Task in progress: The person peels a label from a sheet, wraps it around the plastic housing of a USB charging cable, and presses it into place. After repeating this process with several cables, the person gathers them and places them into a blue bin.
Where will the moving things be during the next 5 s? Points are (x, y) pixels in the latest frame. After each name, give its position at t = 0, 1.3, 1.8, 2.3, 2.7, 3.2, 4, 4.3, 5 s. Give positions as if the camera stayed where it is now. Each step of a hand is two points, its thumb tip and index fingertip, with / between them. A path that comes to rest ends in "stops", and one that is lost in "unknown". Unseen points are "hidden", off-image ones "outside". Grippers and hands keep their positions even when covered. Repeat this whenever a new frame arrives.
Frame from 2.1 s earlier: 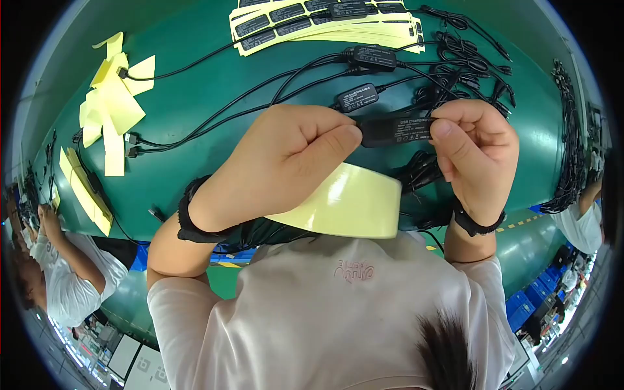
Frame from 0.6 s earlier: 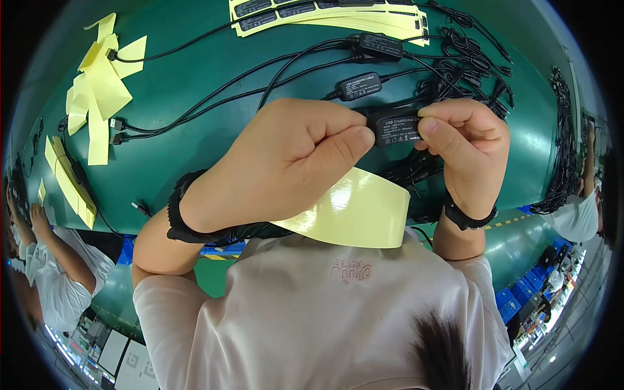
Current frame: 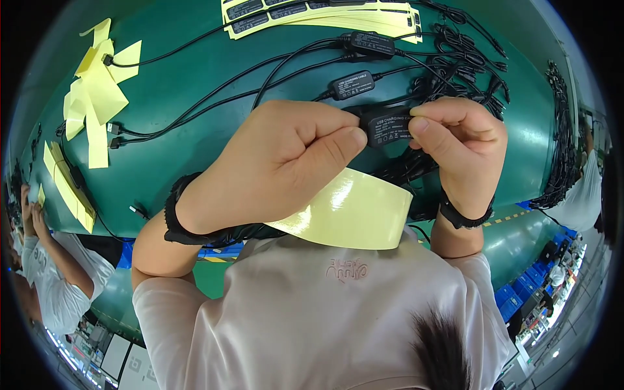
yellow label backing strip: (349, 210) (352, 198) (350, 202) (349, 205) (350, 207) (346, 208) (353, 209) (365, 210) (295, 79)
black USB charging cable: (385, 125) (393, 129) (391, 127) (387, 123) (390, 124) (390, 126) (392, 128) (395, 132) (364, 45)
black printed label: (390, 130) (390, 139) (401, 135) (393, 129) (394, 129) (394, 130) (396, 131) (400, 133) (364, 42)
left hand: (360, 138)/(329, 161) (357, 140)/(348, 137) (357, 140)/(349, 137) (349, 132)/(332, 152) (352, 133)/(337, 154) (355, 137)/(337, 160) (354, 138)/(347, 150) (365, 146)/(360, 155) (284, 12)/(270, 20)
right hand: (411, 126)/(417, 111) (410, 157)/(420, 148) (426, 132)/(428, 115) (422, 123)/(421, 109) unknown

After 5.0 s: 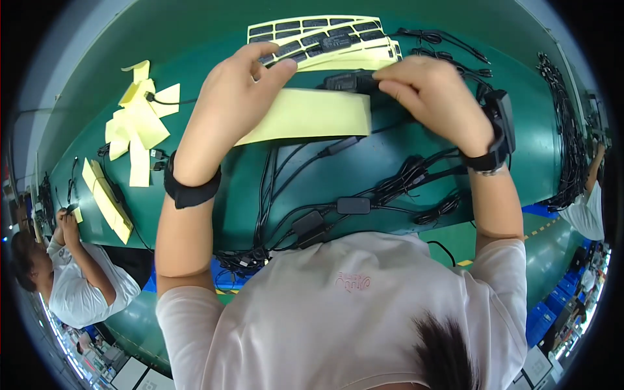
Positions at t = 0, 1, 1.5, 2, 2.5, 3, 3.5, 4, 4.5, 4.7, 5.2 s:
yellow label backing strip: (302, 114) (336, 47) (334, 36) (334, 30) (163, 68) (301, 79) (362, 101) (390, 93) (353, 98) (403, 103) (359, 88)
black USB charging cable: (349, 82) (384, 79) stops
black USB charging cable: (354, 205) (354, 205) (354, 205) (354, 205) (354, 205) (408, 209) (418, 181) (420, 206) (408, 181) (409, 159) (383, 121)
black USB charging cable: (353, 117) (353, 117) (353, 117) (353, 117) (353, 117) (353, 117) (353, 117) (377, 138) (370, 129) (324, 111) (324, 111)
black printed label: hidden (264, 110) (308, 88) (326, 86) (375, 160) (498, 195) (465, 81) (451, 133) (456, 83) (459, 57) (439, 152)
black printed label: hidden hidden (304, 68) (313, 79) hidden hidden hidden hidden hidden hidden hidden
left hand: (288, 65)/(281, 70) (317, 65)/(313, 62) (319, 31)/(335, 35) (307, 33)/(319, 15) (146, 78)/(149, 45) (330, 146)/(329, 107) (364, 165)/(365, 137) (366, 153)/(356, 150) (359, 154)/(352, 144) (383, 175)/(377, 163) (358, 140)/(353, 142)
right hand: (393, 84)/(389, 75) (426, 61)/outside (347, 73)/(340, 32) (349, 79)/(342, 56) (413, 184)/(402, 151) (427, 218)/(448, 140) (437, 186)/(477, 88) (428, 214)/(460, 136) (424, 184)/(428, 132) (434, 149)/(454, 71) (460, 151)/(468, 125)

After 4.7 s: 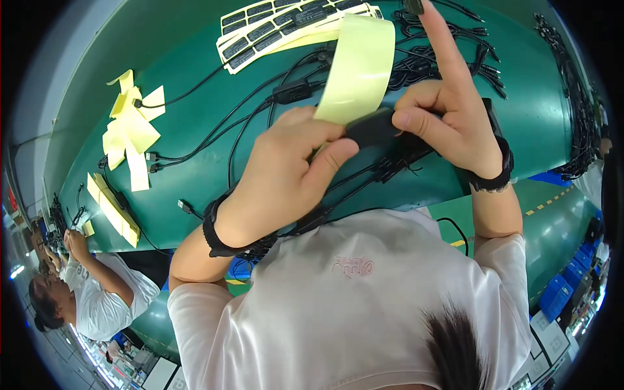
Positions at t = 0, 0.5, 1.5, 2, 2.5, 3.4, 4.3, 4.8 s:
yellow label backing strip: (359, 68) (305, 61) (306, 79) hidden hidden (313, 82) (316, 84) (279, 62)
black USB charging cable: (371, 128) (341, 93) (343, 107) hidden hidden (348, 110) (356, 114) (331, 88)
black printed label: (412, 6) (396, 113) (343, 111) (343, 111) (342, 111) (341, 112) (348, 112) (323, 87)
left hand: (348, 148)/(341, 137) (311, 116)/(309, 119) (319, 130)/(311, 136) unknown
right hand: (403, 113)/(412, 23) (422, 108)/(425, 75) (362, 101)/(359, 85) unknown

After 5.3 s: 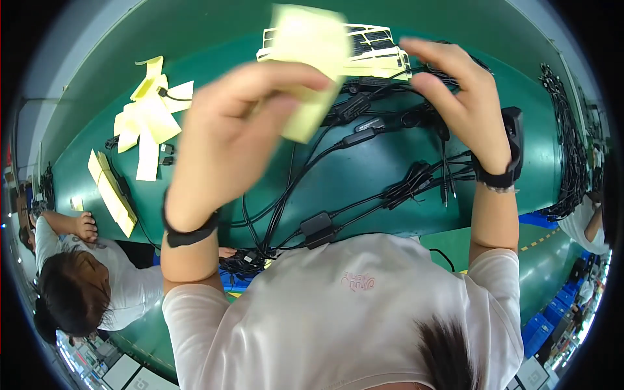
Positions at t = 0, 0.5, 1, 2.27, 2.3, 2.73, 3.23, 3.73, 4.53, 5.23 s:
yellow label backing strip: (310, 60) (382, 96) (347, 92) (360, 215) (353, 209) (327, 201) (326, 210) (322, 214) (316, 212) (316, 212)
black USB charging cable: (316, 225) (316, 225) (316, 225) (371, 135) (370, 134) (365, 142) (366, 147) (366, 153) stops
black printed label: hidden (347, 105) (362, 151) (452, 22) (446, 23) (366, 150) (362, 149) (359, 155) (357, 152) (354, 152)
left hand: (283, 84)/(299, 62) (338, 125)/(347, 106) (360, 131)/(372, 131) (344, 162)/(343, 141) (345, 159)/(342, 140) (329, 139)/(331, 151) (328, 151)/(330, 158) stops
right hand: (415, 83)/(408, 44) (412, 105)/(431, 56) (379, 139)/(379, 119) (421, 122)/(449, 40) (422, 121)/(443, 43) (385, 148)/(386, 133) (379, 144)/(378, 133) (375, 149)/(374, 135) (371, 148)/(372, 133) (369, 149)/(370, 137)

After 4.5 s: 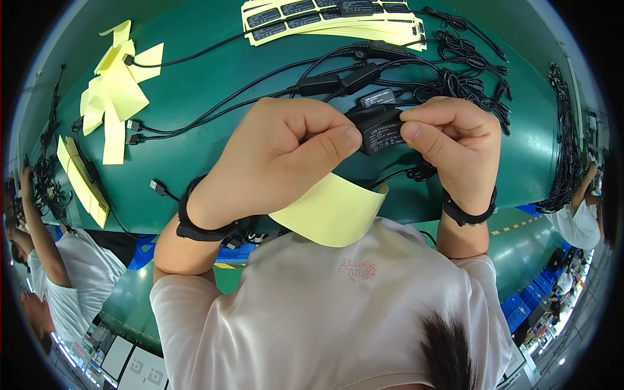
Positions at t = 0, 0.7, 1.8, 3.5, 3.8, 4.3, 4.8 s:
yellow label backing strip: (330, 211) (330, 211) (345, 210) hidden (347, 169) (350, 140) (253, 73)
black USB charging cable: (378, 130) (377, 130) (385, 135) (380, 91) (384, 95) (434, 6) (334, 36)
black printed label: (385, 136) (381, 135) (383, 137) (380, 90) (383, 95) (432, 7) (334, 36)
right hand: (404, 132)/(406, 114) (402, 134)/(405, 119) (379, 134)/(414, 127) (412, 110)/(412, 90) (414, 119)/(422, 78) (542, 83)/(544, 49) (450, 74)/(458, 35)

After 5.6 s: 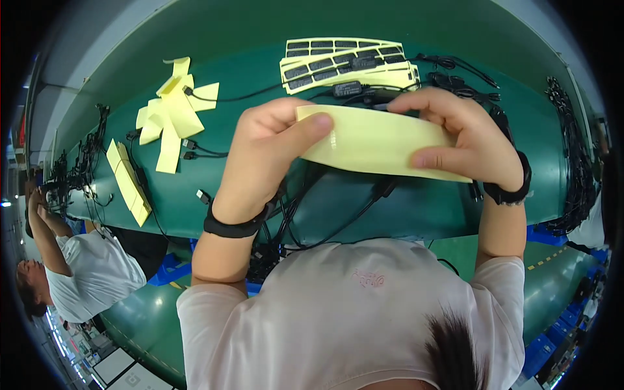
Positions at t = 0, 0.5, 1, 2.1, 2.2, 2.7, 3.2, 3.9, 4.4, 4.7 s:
yellow label backing strip: (375, 142) (173, 86) (170, 121) stops
yellow sheet of black labels: (341, 60) (341, 60) (341, 60) (341, 60) (341, 60) (345, 62) (344, 38) (365, 149) (361, 136) (361, 143)
left hand: (323, 121)/(332, 125) (145, 130)/(154, 127) (153, 152)/(148, 155) (190, 143)/(184, 141) (228, 133)/(222, 123) (305, 73)/(298, 64) (291, 41)/(284, 33) (384, 143)/(382, 138) (383, 136)/(380, 137) (382, 150)/(382, 149)
right hand: (419, 156)/(406, 119) (434, 85)/(422, 58) (295, 82)/(291, 71) (260, 65)/(261, 59) (337, 43)/(334, 38) (387, 51)/(382, 42) (393, 27)/(392, 16) (403, 144)/(398, 104) (403, 141)/(399, 122) (405, 148)/(403, 138)

